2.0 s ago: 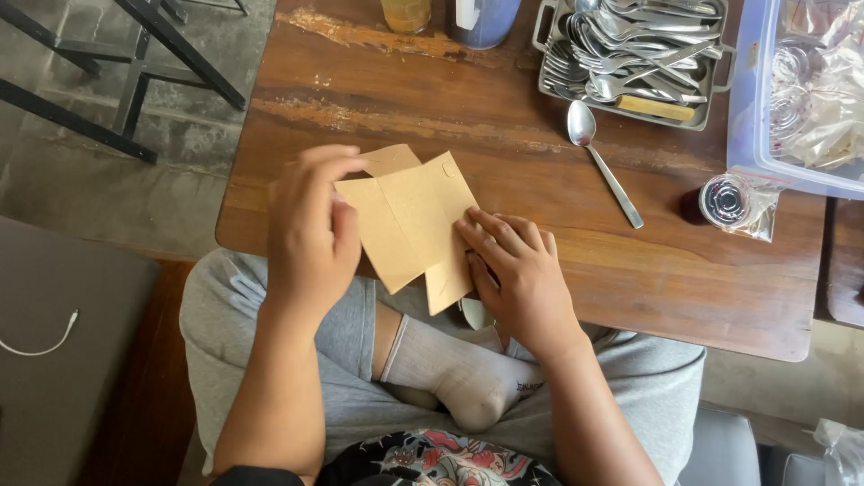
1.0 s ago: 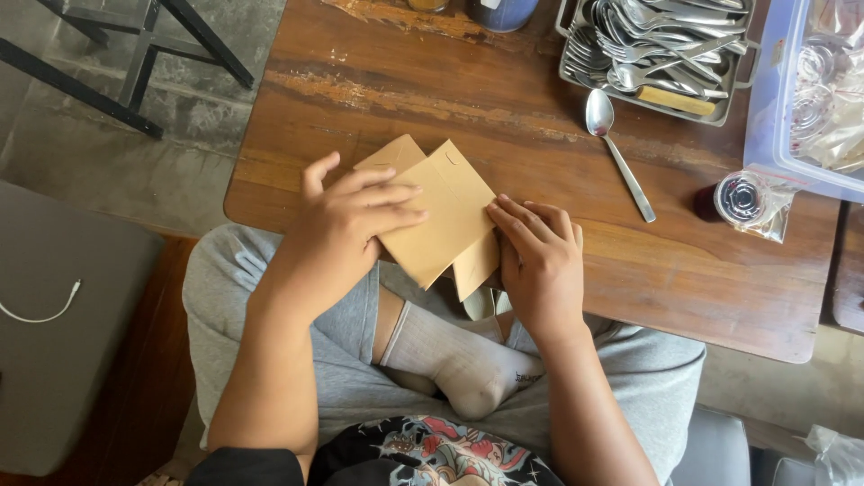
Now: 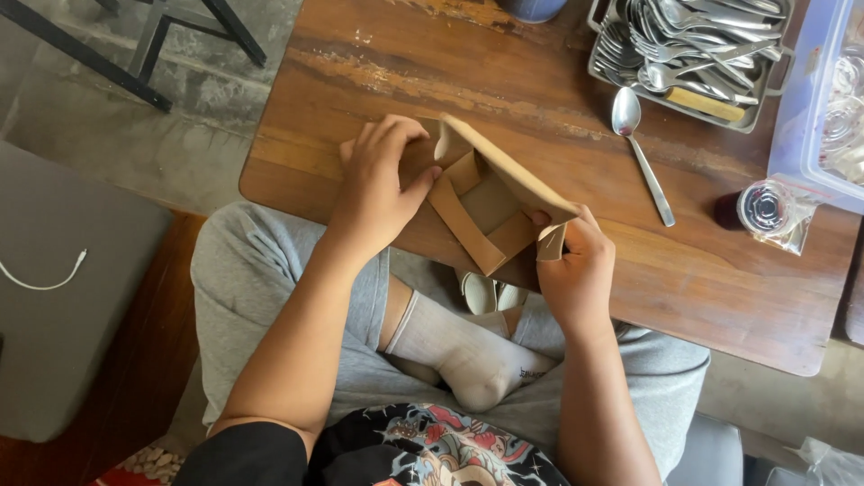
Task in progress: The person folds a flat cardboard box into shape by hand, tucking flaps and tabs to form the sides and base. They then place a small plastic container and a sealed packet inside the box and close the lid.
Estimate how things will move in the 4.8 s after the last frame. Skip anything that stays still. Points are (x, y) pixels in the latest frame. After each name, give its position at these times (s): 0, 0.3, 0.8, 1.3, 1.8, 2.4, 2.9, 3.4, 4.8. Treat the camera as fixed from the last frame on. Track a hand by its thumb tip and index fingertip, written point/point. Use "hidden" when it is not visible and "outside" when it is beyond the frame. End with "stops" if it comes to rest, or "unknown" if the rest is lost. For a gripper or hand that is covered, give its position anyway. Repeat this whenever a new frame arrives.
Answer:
brown cardboard box: (489, 200) (495, 196) (513, 176) (504, 176) (470, 191) (463, 193) (460, 194) (460, 189) (465, 182)
left hand: (433, 175)/(424, 144) (425, 181)/(417, 177) (481, 226)/(473, 168) (489, 211)/(481, 152) (488, 234)/(485, 171) (428, 252)/(429, 196) (431, 249)/(383, 158) (411, 197)/(405, 123) (497, 215)/(497, 145)
right hand: (547, 218)/(536, 234) (549, 213)/(546, 247) (553, 213)/(547, 215) (558, 223)/(546, 205) (530, 222)/(519, 200) (501, 226)/(511, 203) (496, 228)/(511, 206) (495, 227)/(513, 206) (538, 208)/(530, 180)

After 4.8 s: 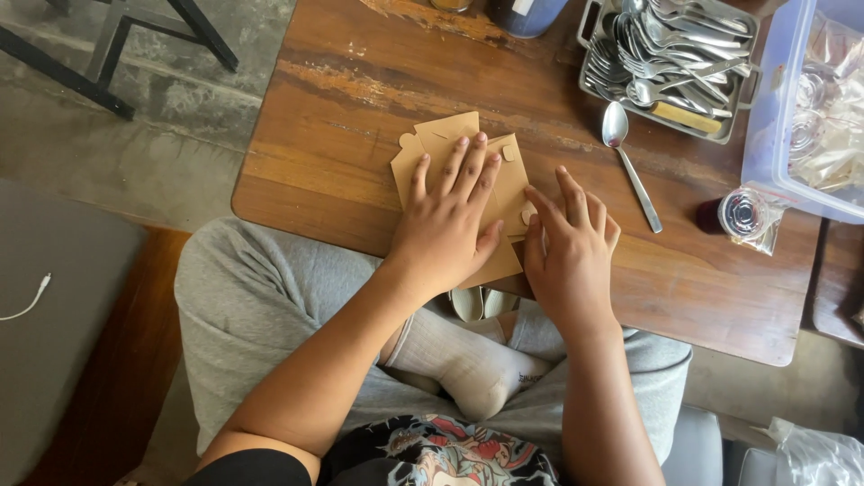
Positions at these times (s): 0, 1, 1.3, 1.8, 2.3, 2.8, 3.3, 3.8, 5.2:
left hand: (497, 227)/(496, 159) (494, 229)/(493, 159) (495, 229)/(492, 159) (496, 227)/(493, 159) (496, 227)/(493, 157) (500, 231)/(488, 153) (496, 240)/(487, 154) (486, 245)/(465, 142) (360, 136)/(373, 111)
right hand: (538, 220)/(529, 193) (527, 177)/(513, 140) (531, 195)/(514, 150) (548, 250)/(528, 197) (561, 285)/(541, 236) (554, 266)/(534, 219) (543, 221)/(521, 175) (508, 210)/(486, 159) (490, 281)/(494, 241)

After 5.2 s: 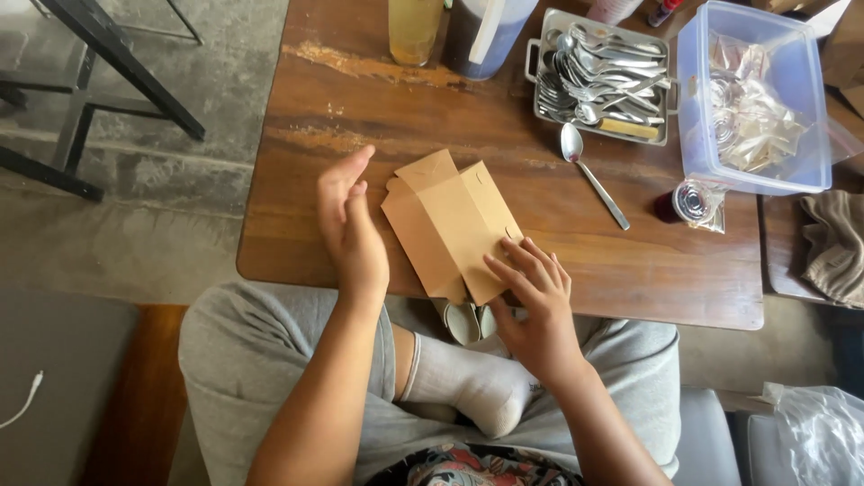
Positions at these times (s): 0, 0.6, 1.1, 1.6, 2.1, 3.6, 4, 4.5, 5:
brown cardboard box: (452, 229) (488, 207) (482, 208) (465, 205) (469, 203) (472, 205) (468, 200) (475, 194) (475, 193)
left hand: (356, 184)/(364, 160) (464, 235)/(473, 226) (446, 279)/(457, 289) (406, 269)/(392, 217) (403, 277)/(397, 220) (485, 289)/(495, 251) (507, 235)/(504, 233) (528, 227)/(527, 231) (532, 229)/(531, 233)
right hand: (488, 296)/(487, 259) (560, 209)/(613, 170) (532, 223)/(532, 196) (531, 239)/(519, 223) (532, 228)/(525, 227) (549, 254)/(550, 251) (559, 242)/(562, 240) (534, 239)/(543, 238) (533, 241)/(544, 241)

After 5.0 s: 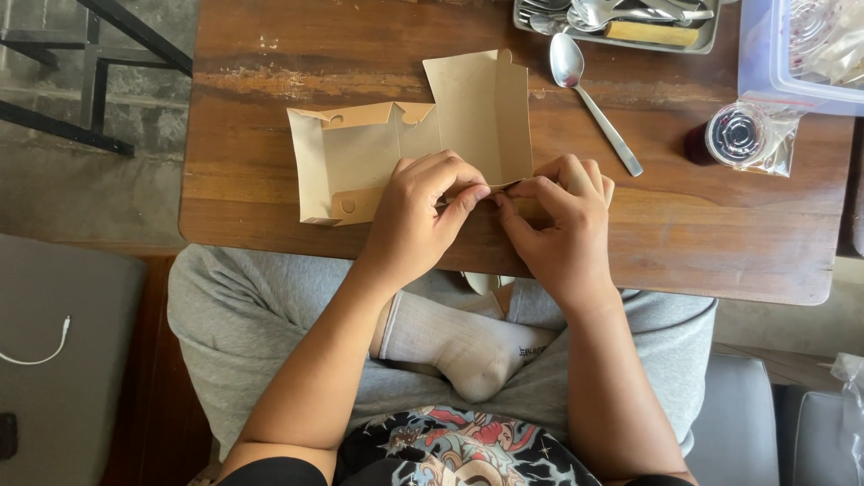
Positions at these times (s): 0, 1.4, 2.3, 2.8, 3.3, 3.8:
brown cardboard box: (419, 142) (413, 148) (408, 156) (406, 157) (403, 160) (421, 156)
left hand: (486, 186)/(485, 191) (484, 187)/(489, 192) (488, 191)/(490, 196) (497, 208)/(484, 197) (480, 196)/(469, 208) (436, 209)/(456, 235)
right hand: (500, 198)/(512, 199) (520, 184)/(521, 191) (516, 191)/(516, 195) (513, 203)/(513, 201) (515, 205)/(510, 209) (556, 177)/(558, 183)

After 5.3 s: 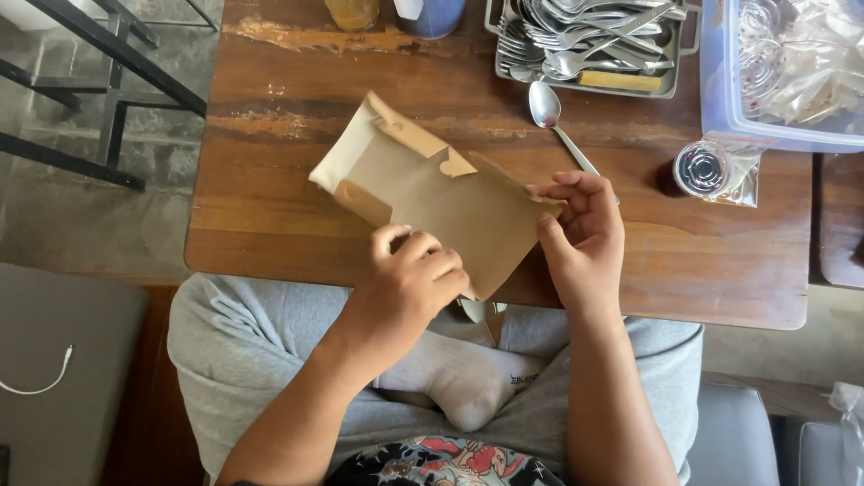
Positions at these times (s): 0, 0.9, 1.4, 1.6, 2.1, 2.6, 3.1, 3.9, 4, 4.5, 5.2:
brown cardboard box: (435, 203) (373, 169) (356, 170) (354, 165) (411, 164) (436, 174) (455, 166) (466, 168) (478, 175) (469, 173) (463, 171)
left hand: (441, 280)/(456, 289) (442, 267)/(429, 262) (416, 246)/(416, 265) (418, 235)/(421, 244) (433, 239)/(433, 239) (438, 245)/(441, 243) (446, 250)/(449, 243) (449, 249)/(446, 251) (449, 249)/(449, 251) (464, 277)/(468, 248) (425, 241)/(435, 225)
right hand: (543, 216)/(557, 181) (450, 312)/(451, 308) (466, 291)/(470, 289) (476, 277)/(478, 277) (451, 287)/(453, 249) (460, 267)/(466, 268) (455, 267)/(463, 272) (453, 266)/(455, 269) (454, 267)/(456, 272) (460, 263)/(464, 266) (461, 257)/(459, 256)

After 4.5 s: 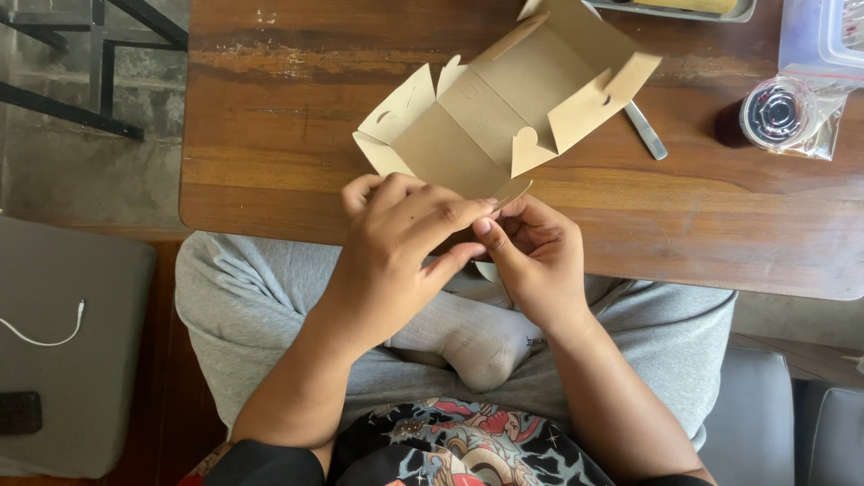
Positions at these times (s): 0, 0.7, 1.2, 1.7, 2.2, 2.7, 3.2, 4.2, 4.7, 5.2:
brown cardboard box: (493, 119) (485, 117) (473, 104) (473, 98) (487, 93) (495, 112) (495, 113) (494, 110) (492, 106) (488, 103)
left hand: (483, 241)/(489, 209) (439, 199)/(452, 182) (439, 181)/(425, 189) (427, 174)/(426, 170) (428, 152)/(436, 160) (443, 163)/(465, 164) (447, 172)/(455, 166) (448, 174)/(445, 171) (426, 169)/(420, 172) (428, 170)/(425, 175)
right hand: (478, 225)/(482, 228) (480, 218)/(477, 216) (512, 191)/(515, 151) (490, 171)/(499, 161) (512, 157)/(495, 169) (482, 175)/(473, 195) (477, 180)/(483, 206) (475, 174)/(484, 186) (464, 180)/(468, 184) (461, 188)/(464, 183)

